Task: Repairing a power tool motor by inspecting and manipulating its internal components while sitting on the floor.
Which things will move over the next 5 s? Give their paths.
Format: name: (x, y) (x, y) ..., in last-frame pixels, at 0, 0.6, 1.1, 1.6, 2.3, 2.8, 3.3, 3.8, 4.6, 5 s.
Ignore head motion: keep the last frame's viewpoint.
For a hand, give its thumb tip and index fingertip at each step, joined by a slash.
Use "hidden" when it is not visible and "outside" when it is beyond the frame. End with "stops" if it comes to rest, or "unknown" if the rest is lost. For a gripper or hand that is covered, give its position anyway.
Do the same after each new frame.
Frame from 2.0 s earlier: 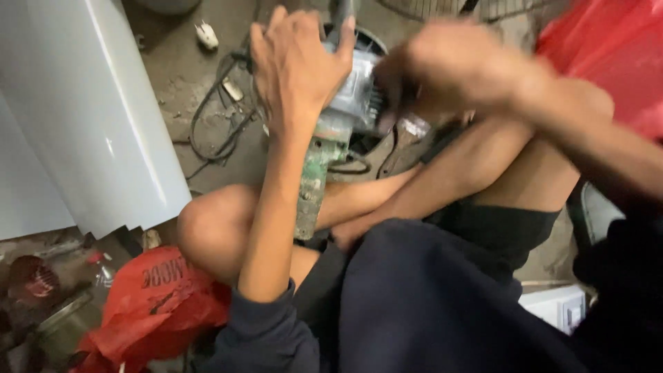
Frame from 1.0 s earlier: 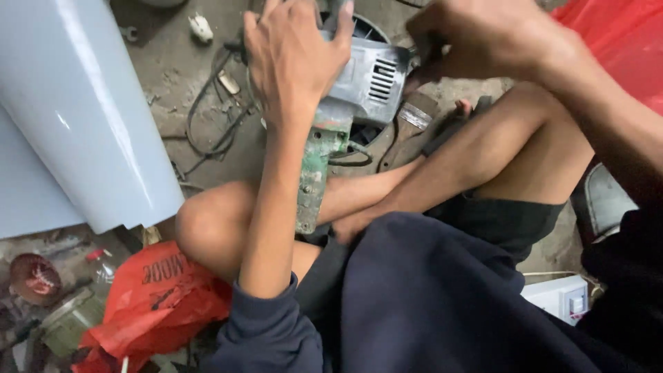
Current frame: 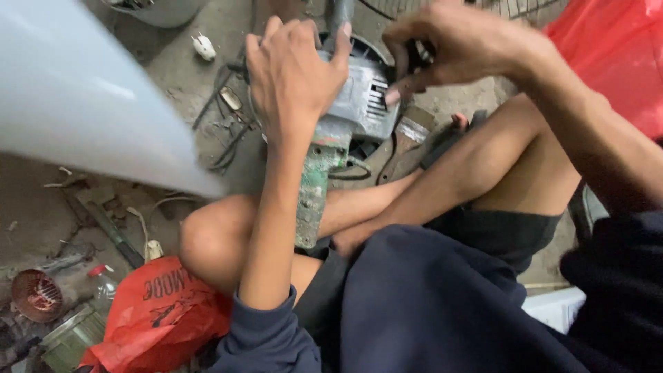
green and silver power drill: (336, 116) (334, 120) (336, 129) (336, 130) (333, 131) (331, 130) (334, 131) (334, 131) (332, 135) (327, 131)
small dark piece of sandpaper: (404, 75) (402, 62) (391, 88) (405, 75) outside (477, 78) (498, 78) (440, 75) (404, 88) (382, 123)
left hand: (343, 29)/(312, 42) (342, 32)/(306, 47) (350, 43)/(322, 64) (350, 46)/(324, 72) (347, 44)/(321, 78) (347, 48)/(317, 68) (350, 48)/(317, 53) (347, 45)/(315, 55) (345, 49)/(312, 58) (340, 42)/(307, 52)
right hand: (394, 104)/(414, 72) (389, 91)/(404, 61) (382, 124)/(395, 94) (388, 106)/(403, 85) (471, 17)/(488, 4) (490, 95)/(477, 91) (496, 100)/(497, 85) (443, 90)/(439, 78) (396, 109)/(418, 88) (377, 152)/(405, 126)

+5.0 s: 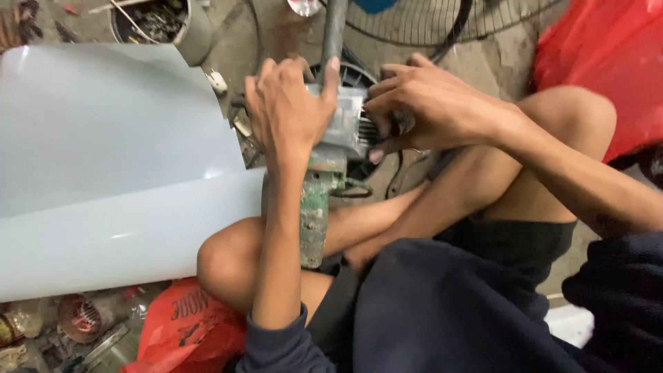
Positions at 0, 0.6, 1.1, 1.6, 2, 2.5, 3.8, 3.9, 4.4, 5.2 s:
small dark piece of sandpaper: (380, 133) (397, 85) (398, 86) (395, 94) (398, 87) (397, 99) (385, 119) (395, 116) (378, 138) (397, 120)
right hand: (377, 161)/(403, 134) (389, 111)/(402, 86) (392, 116)/(402, 88) (398, 120)/(387, 100) (397, 118)/(408, 85) (403, 122)/(388, 102) (396, 129)/(390, 112) (394, 142)/(403, 113) (382, 164)/(384, 132) (398, 134)/(405, 115)

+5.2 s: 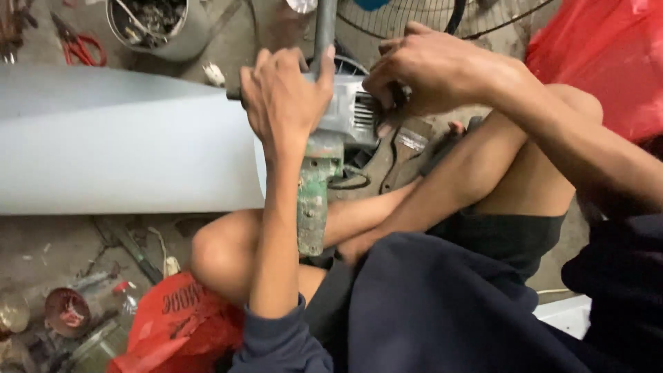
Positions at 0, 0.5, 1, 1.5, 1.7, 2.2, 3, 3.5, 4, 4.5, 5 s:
green and silver power drill: (326, 132) (327, 133) (323, 136) (323, 138) (324, 144) (346, 150) (327, 139) (328, 140) stops
small dark piece of sandpaper: (391, 110) (419, 52) (422, 81) (413, 89) (412, 104) (411, 124) (392, 94) (390, 104) (388, 83) (393, 99) (396, 95)
left hand: (330, 53)/(299, 65) (326, 52)/(302, 77) (321, 57)/(298, 78) (323, 61)/(299, 83) (325, 63)/(301, 80) (351, 74)/(330, 101) (329, 59)/(311, 89) (331, 61)/(310, 92) (333, 63)/(310, 91) stops
right hand: (392, 124)/(398, 104) (407, 69)/(426, 50) (413, 88)/(419, 89) (406, 98)/(404, 85) (406, 115)/(411, 101) (395, 128)/(412, 123) (377, 94)/(398, 72) (374, 103)/(393, 79) (375, 78)/(394, 55) (376, 96)/(395, 71) (380, 94)/(408, 68)

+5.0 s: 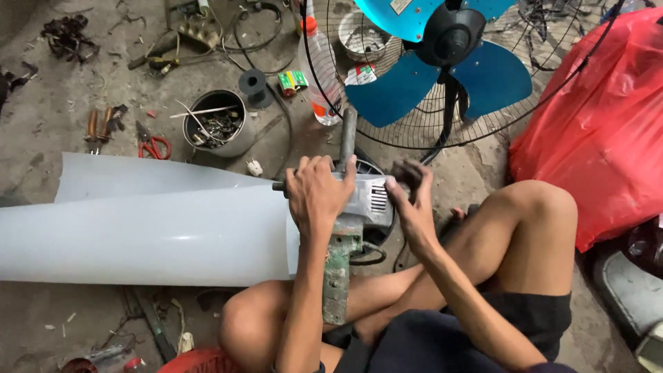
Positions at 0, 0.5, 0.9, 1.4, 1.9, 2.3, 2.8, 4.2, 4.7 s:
right hand: (387, 177)/(407, 160) (386, 177)/(404, 163) (383, 186)/(400, 171) (382, 187)/(406, 166) (382, 175)/(399, 161) (384, 180)/(399, 168) (383, 187)/(400, 172) (378, 203)/(390, 177) (376, 189)/(395, 151)

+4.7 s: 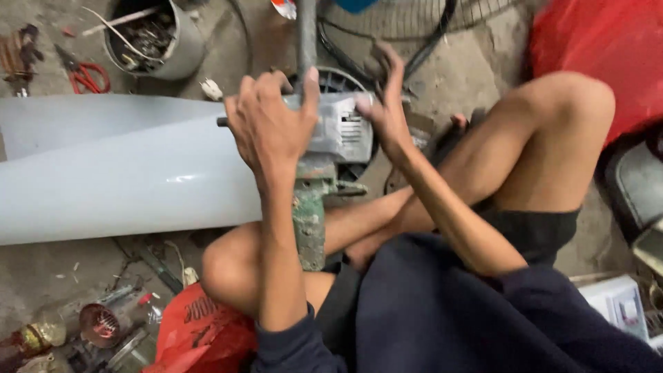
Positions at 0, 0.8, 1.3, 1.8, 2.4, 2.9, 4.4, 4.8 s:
small dark piece of sandpaper: hidden hidden hidden hidden (357, 174) (367, 166) (382, 122) (388, 118)
left hand: (314, 74)/(287, 85) (305, 70)/(280, 83) (306, 76)/(279, 81) (311, 74)/(283, 80) (304, 73)/(283, 87) (305, 72)/(284, 87) (305, 135)/(342, 133) (295, 102)/(318, 136)
right hand: (354, 105)/(379, 46) (348, 120)/(371, 51) (351, 116)/(384, 42) (341, 176)/(375, 94) (415, 141)/(411, 179) (369, 175)/(378, 158) (390, 116)/(379, 100) (382, 116)/(386, 108)

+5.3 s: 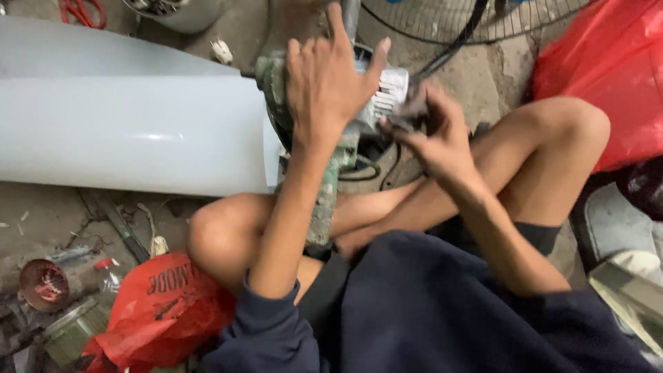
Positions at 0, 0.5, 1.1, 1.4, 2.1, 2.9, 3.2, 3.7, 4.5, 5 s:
green and silver power drill: (343, 124) (345, 135) (346, 131) (347, 127) (345, 134) stops
small dark piece of sandpaper: (399, 120) (404, 118) (402, 123) (396, 128) (419, 78) (432, 96) (425, 118) (393, 120) (402, 117) (386, 133)
left hand: (384, 43)/(323, 2) (379, 52)/(325, 13) (374, 47)/(326, 8) (373, 46)/(327, 6) (372, 52)/(330, 15) (377, 54)/(326, 27) (379, 55)/(326, 17) (377, 54)/(328, 19) (367, 50)/(330, 25) (363, 51)/(328, 27)
right hand: (385, 128)/(411, 122) (398, 120)/(416, 113) (389, 131)/(409, 129) (384, 136)/(413, 131) (408, 73)/(426, 73) (427, 102)/(434, 94) (417, 129)/(426, 113) (380, 124)/(406, 131) (406, 125)/(419, 107) (381, 133)/(377, 107)

